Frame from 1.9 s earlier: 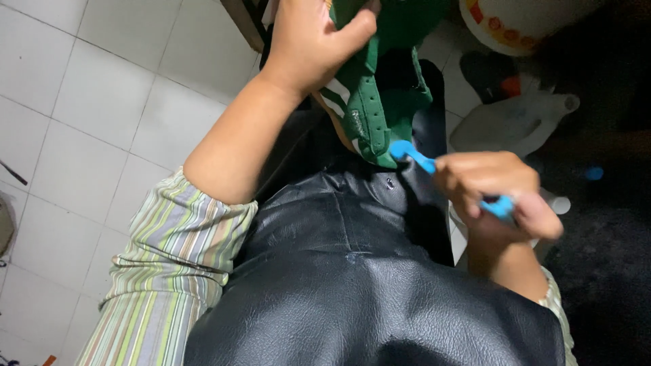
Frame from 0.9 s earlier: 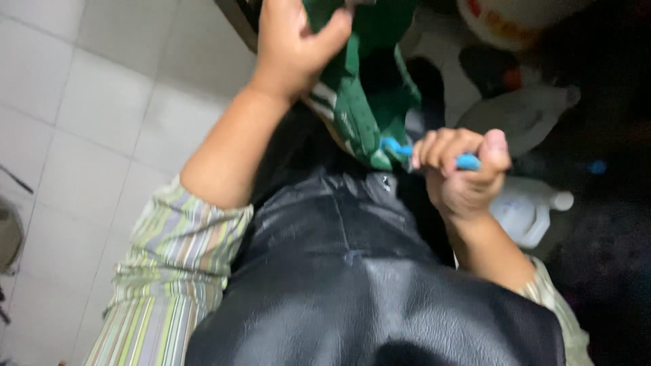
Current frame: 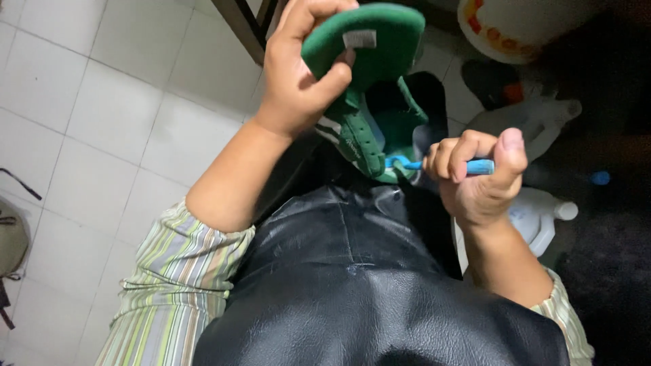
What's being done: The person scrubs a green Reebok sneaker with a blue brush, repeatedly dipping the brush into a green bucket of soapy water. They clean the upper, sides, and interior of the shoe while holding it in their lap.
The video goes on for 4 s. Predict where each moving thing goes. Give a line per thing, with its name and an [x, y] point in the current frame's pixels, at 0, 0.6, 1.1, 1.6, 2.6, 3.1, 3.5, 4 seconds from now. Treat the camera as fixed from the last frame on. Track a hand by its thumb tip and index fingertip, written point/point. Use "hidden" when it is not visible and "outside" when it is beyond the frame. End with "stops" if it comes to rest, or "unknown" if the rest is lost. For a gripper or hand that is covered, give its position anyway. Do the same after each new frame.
green Reebok sneaker: [368, 94] [382, 92] [376, 90] [375, 89] [379, 87] stops
blue brush: [439, 166] [432, 167] [445, 180] [422, 179] [434, 174] [462, 186] [423, 183] [448, 181]
left hand: [347, 63]/[352, 20] [367, 44]/[367, 19] [362, 32]/outside [364, 30]/[361, 9] [368, 35]/outside [368, 37]/outside [368, 43]/outside [367, 37]/[373, 4]
right hand: [508, 135]/[464, 179] [435, 156]/[441, 191] [442, 156]/[468, 195] [435, 176]/[428, 198] [436, 152]/[429, 179] [487, 174]/[456, 196] [424, 160]/[421, 196] [442, 162]/[442, 203]

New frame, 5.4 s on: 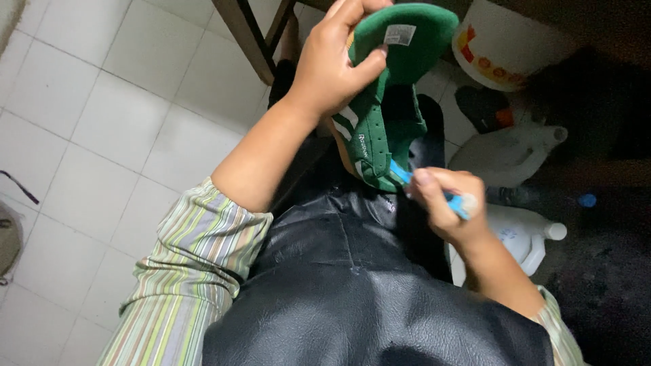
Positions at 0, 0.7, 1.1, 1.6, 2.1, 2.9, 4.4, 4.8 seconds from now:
blue brush: [429, 189] [452, 184] [455, 182] [425, 182] [475, 197] [427, 183] [475, 203] [449, 196]
left hand: [380, 53]/[389, 16] [366, 53]/[367, 24] [371, 54]/[373, 24] [382, 48]/[379, 33] [382, 48]/[375, 35] [362, 42]/[359, 15] [377, 77]/[383, 44] [373, 79]/[380, 43]
right hand: [417, 178]/[419, 203] [453, 166]/[443, 187] [442, 157]/[458, 197] [421, 171]/[425, 193] [467, 183]/[477, 214] [429, 176]/[420, 193] [516, 204]/[483, 224] [467, 191]/[457, 214]

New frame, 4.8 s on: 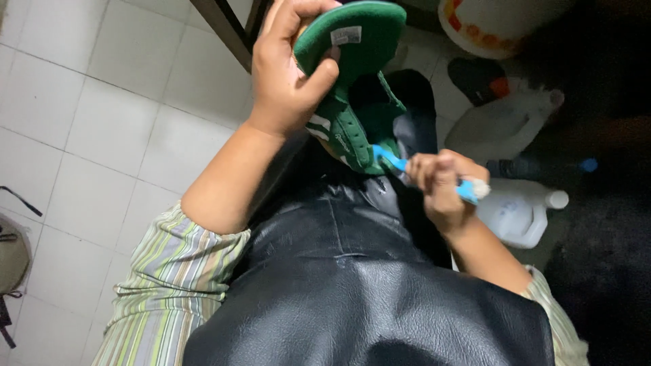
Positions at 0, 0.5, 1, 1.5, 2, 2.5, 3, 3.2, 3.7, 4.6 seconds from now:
green Reebok sneaker: [354, 89] [358, 93] [359, 102] [339, 93] [335, 86] [337, 82] [328, 82] [326, 79] [322, 78] [355, 142]
blue brush: [427, 174] [419, 174] [450, 173] [415, 167] [421, 171] [408, 153] [462, 168] [419, 161] [498, 168] [428, 167]
left hand: [331, 56]/[334, 17] [336, 58]/[342, 20] [333, 72]/[344, 27] [311, 61]/[318, 25] [308, 48]/[311, 13] [314, 43]/[318, 10] [295, 32]/[291, 5] [295, 28]/[289, 3] [290, 27]/outside [306, 134]/[320, 78]
right hand: [443, 166]/[438, 191] [437, 173]/[430, 192] [443, 147]/[436, 160] [425, 156]/[420, 186] [400, 150]/[422, 189] [413, 139]/[417, 167] [470, 160]/[482, 184] [447, 179]/[439, 186] [498, 165]/[494, 190] [388, 192]/[374, 182]

